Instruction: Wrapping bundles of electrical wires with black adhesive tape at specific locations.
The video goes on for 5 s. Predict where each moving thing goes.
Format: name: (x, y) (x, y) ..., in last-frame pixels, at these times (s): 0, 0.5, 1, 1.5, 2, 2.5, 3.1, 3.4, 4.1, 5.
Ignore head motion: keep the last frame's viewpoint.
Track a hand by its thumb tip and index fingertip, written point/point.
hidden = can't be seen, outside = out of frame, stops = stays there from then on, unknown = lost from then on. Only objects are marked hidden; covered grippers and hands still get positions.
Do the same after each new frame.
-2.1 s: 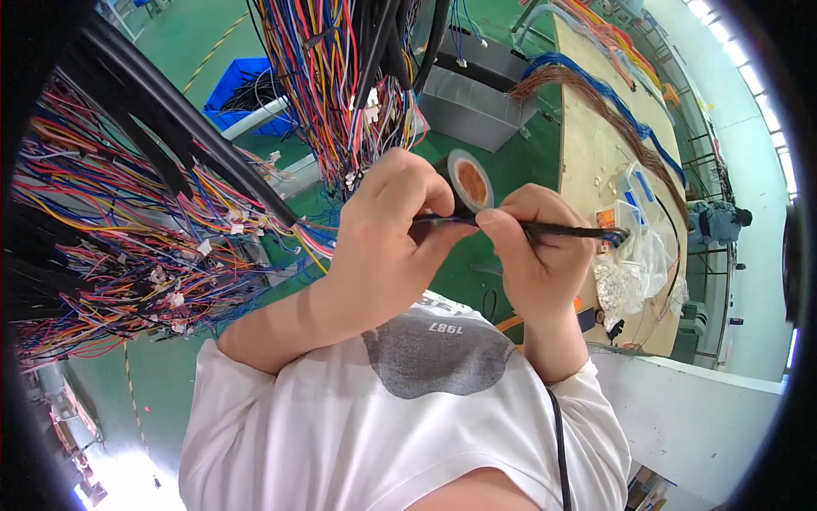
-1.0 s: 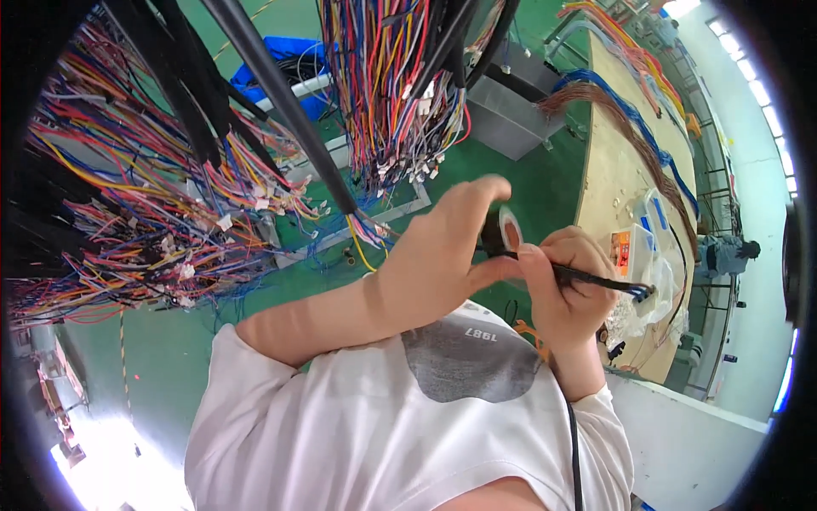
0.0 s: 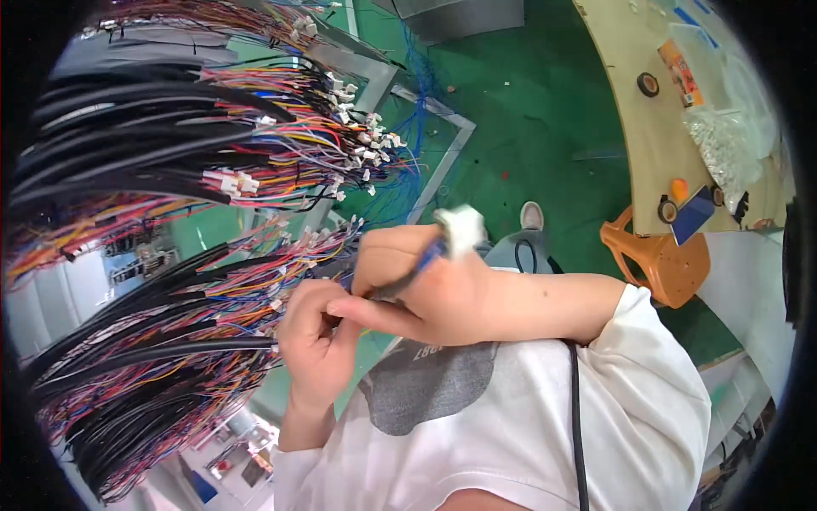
black adhesive tape roll: (278, 331) (307, 293) (269, 411) (208, 312) (270, 322) (211, 373) (255, 274) (284, 407) hidden (420, 210)
black-sleeved wire harness with white connectors: (273, 345) (250, 356) (197, 379) (216, 376) (234, 363) (196, 373) (227, 330) (231, 362) (237, 319) (366, 239)
left hand: (363, 308)/(347, 301) (355, 303)/(289, 256) (243, 434)/(207, 284) (226, 368)/(211, 262) (319, 350)/(227, 295) (222, 401)/(202, 323) (298, 308)/(233, 232) (313, 423)/(237, 364) (291, 288)/(283, 285) (284, 190)/(291, 163)
right hand: (348, 317)/(372, 297) (330, 344)/(367, 313) (244, 278)/(315, 299) (186, 332)/(236, 328) (175, 349)/(250, 357) (218, 340)/(279, 336) (210, 309)/(287, 332) (194, 221)/(290, 281) (317, 288)/(317, 278) (416, 230)/(407, 200)

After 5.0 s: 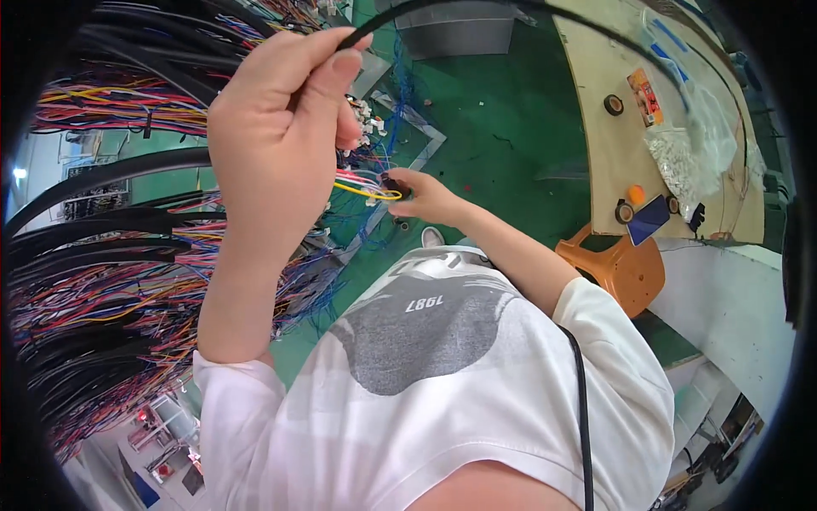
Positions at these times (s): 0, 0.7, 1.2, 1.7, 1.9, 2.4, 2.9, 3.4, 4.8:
black adhesive tape roll: (397, 187) (499, 141) (481, 142) (438, 106) (367, 185) (336, 184) (373, 195) (340, 223) (292, 270)
black-sleeved wire harness with white connectors: (357, 184) (284, 214) (235, 252) (206, 258) (207, 263) (201, 270) (204, 271) (201, 261) (203, 270)
left hand: (358, 57)/(365, 46) (451, 168)/(441, 167) (426, 180)/(437, 173) (338, 170)/(346, 149) (332, 169)/(350, 131) (320, 195)/(349, 146) (323, 204)/(349, 164) (322, 184)/(324, 171) (213, 188)/(327, 214)
right hand: (391, 204)/(385, 177) (493, 154)/(490, 137) (463, 170)/(460, 154) (440, 90)/(415, 95) (382, 184)/(355, 149) (358, 178)/(332, 48) (375, 178)/(334, 73) (371, 175)/(365, 157) (372, 179)/(339, 119)

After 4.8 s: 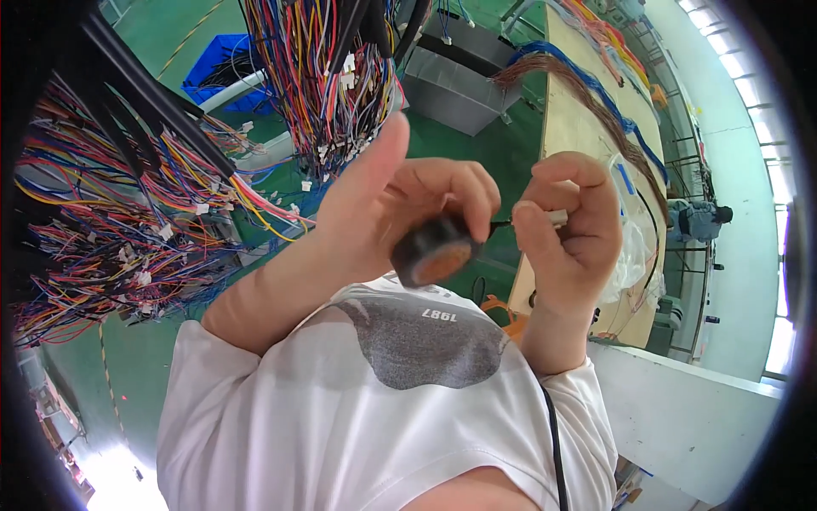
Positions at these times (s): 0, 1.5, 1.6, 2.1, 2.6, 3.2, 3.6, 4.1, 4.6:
black adhesive tape roll: (435, 250) (487, 225) (490, 169) (463, 138) (546, 226) (481, 113) (535, 174) (528, 191) (535, 196)
black-sleeved wire harness with white connectors: (249, 194) (329, 185) (328, 175) (320, 192) (328, 171) (300, 187) (303, 178) (314, 192) (318, 158)
left hand: (407, 123)/(482, 219) (484, 201)/(476, 183) (479, 195)/(473, 178) (469, 186)/(479, 138) (458, 243)/(507, 155) (514, 136)/(521, 118) (542, 231)/(529, 137) (532, 226)/(559, 155) (534, 182)/(532, 161)
right hand: (520, 213)/(541, 169) (539, 177)/(551, 135) (528, 187)/(546, 142) (474, 182)/(497, 176) (542, 175)/(557, 198) (577, 187)/(587, 208) (589, 179)/(602, 208) (623, 167)/(617, 194) (563, 164)/(584, 153)

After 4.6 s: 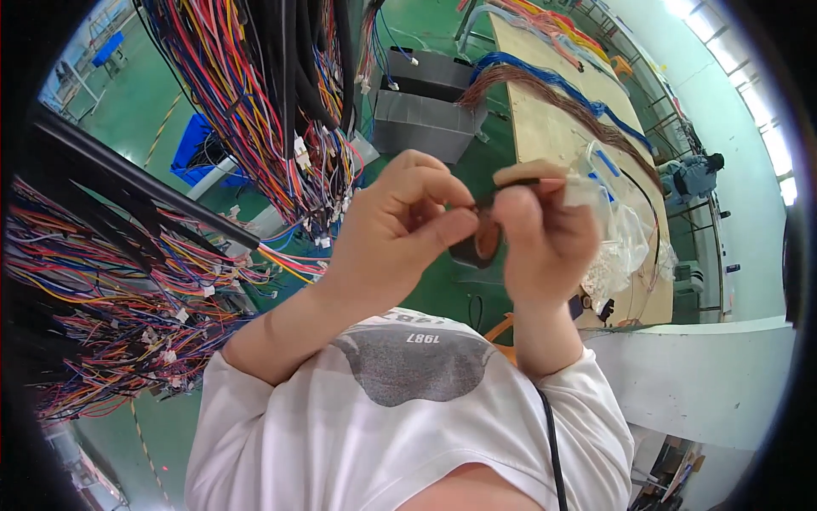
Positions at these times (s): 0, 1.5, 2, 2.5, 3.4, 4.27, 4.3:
black adhesive tape roll: (476, 240) (329, 295) (393, 270) (518, 219) (455, 260) (441, 248) (440, 248)
black-sleeved wire harness with white connectors: (281, 257) (321, 285) (277, 249) (289, 264) (271, 274) (272, 287) (274, 286)
left hand: (472, 228)/(467, 208) (523, 187)/(512, 190) (439, 270)/(436, 246) (458, 258)/(459, 237) (425, 246)/(439, 207) (401, 234)/(416, 218) (400, 234)/(415, 218)
right hand: (489, 206)/(511, 187) (311, 268)/(316, 286) (450, 231)/(442, 247) (504, 224)/(497, 216) (475, 225)/(451, 214) (437, 251)/(492, 168) (435, 250)/(489, 167)

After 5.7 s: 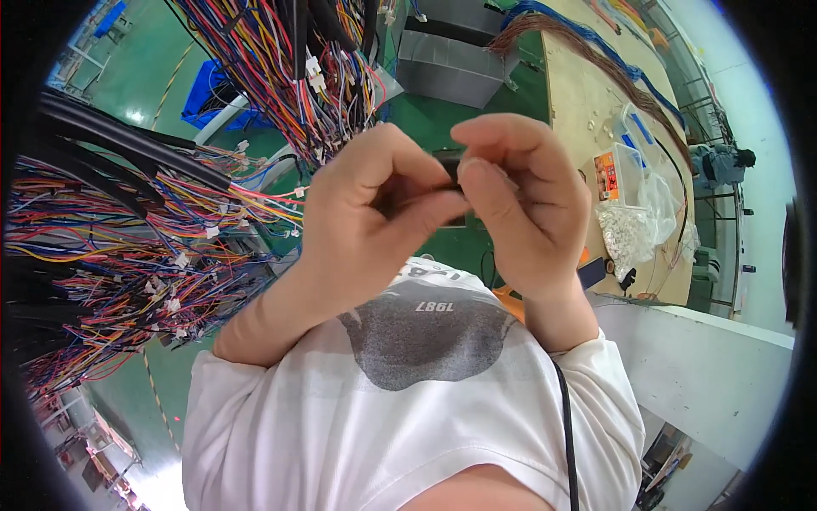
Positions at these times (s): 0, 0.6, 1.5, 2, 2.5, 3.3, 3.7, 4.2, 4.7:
black adhesive tape roll: (449, 185) (405, 132) (391, 224) (435, 147) (480, 211) (472, 199) (402, 132) (474, 204) (475, 191)
black-sleeved wire harness with white connectors: (253, 197) (259, 221) (252, 221) (267, 212) (268, 211) (282, 208) (287, 234) (307, 196) (279, 201)
left hand: (458, 201)/(441, 152) (370, 135)/(447, 114) (379, 239)/(436, 140) (470, 185)/(478, 125) (486, 260)/(482, 161) (481, 244)/(465, 154) (431, 161)/(451, 119) (477, 180)/(472, 172) (432, 150)/(421, 145)
right hand: (468, 175)/(457, 145) (496, 172)/(509, 134) (528, 173)/(531, 147) (528, 178)/(521, 170) (554, 179)/(544, 170) (577, 166)/(560, 154) (609, 152)/(603, 134) (582, 130)/(562, 58) (442, 177)/(444, 163)

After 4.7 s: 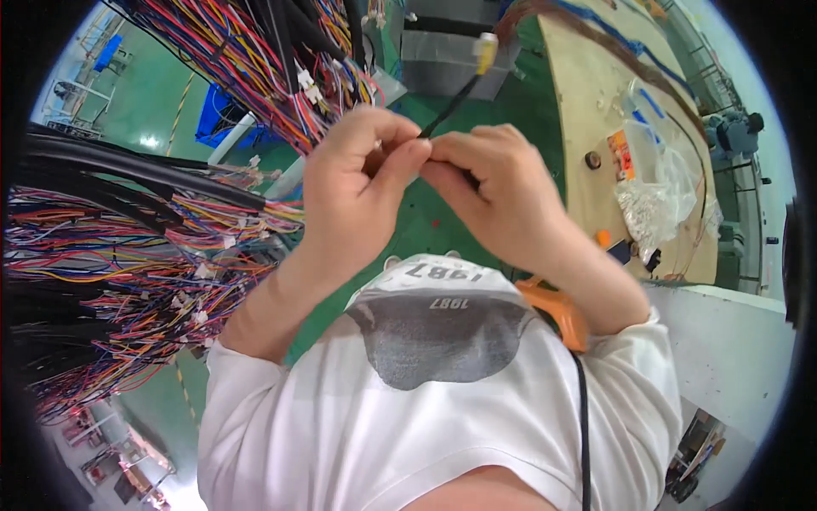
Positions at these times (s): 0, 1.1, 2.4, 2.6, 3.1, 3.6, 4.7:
black adhesive tape roll: (470, 181) (386, 187) (531, 127) (518, 135) (503, 116) (489, 147) (455, 182)
black-sleeved wire harness with white connectors: (281, 212) (375, 174) (275, 197) (272, 196) (270, 200) (260, 207) (257, 209)
left hand: (419, 146)/(409, 143) (514, 8)/outside (477, 158)/(479, 145) (471, 155)/(471, 145) (460, 146)/(473, 134) (432, 122)/(445, 111) (429, 148)/(433, 143)
right hand: (435, 172)/(436, 158) (378, 200)/(382, 185) (516, 157)/(520, 133) (504, 165)/(505, 139) (511, 129)/(495, 116) (503, 150)/(488, 122) (496, 144)/(522, 79)

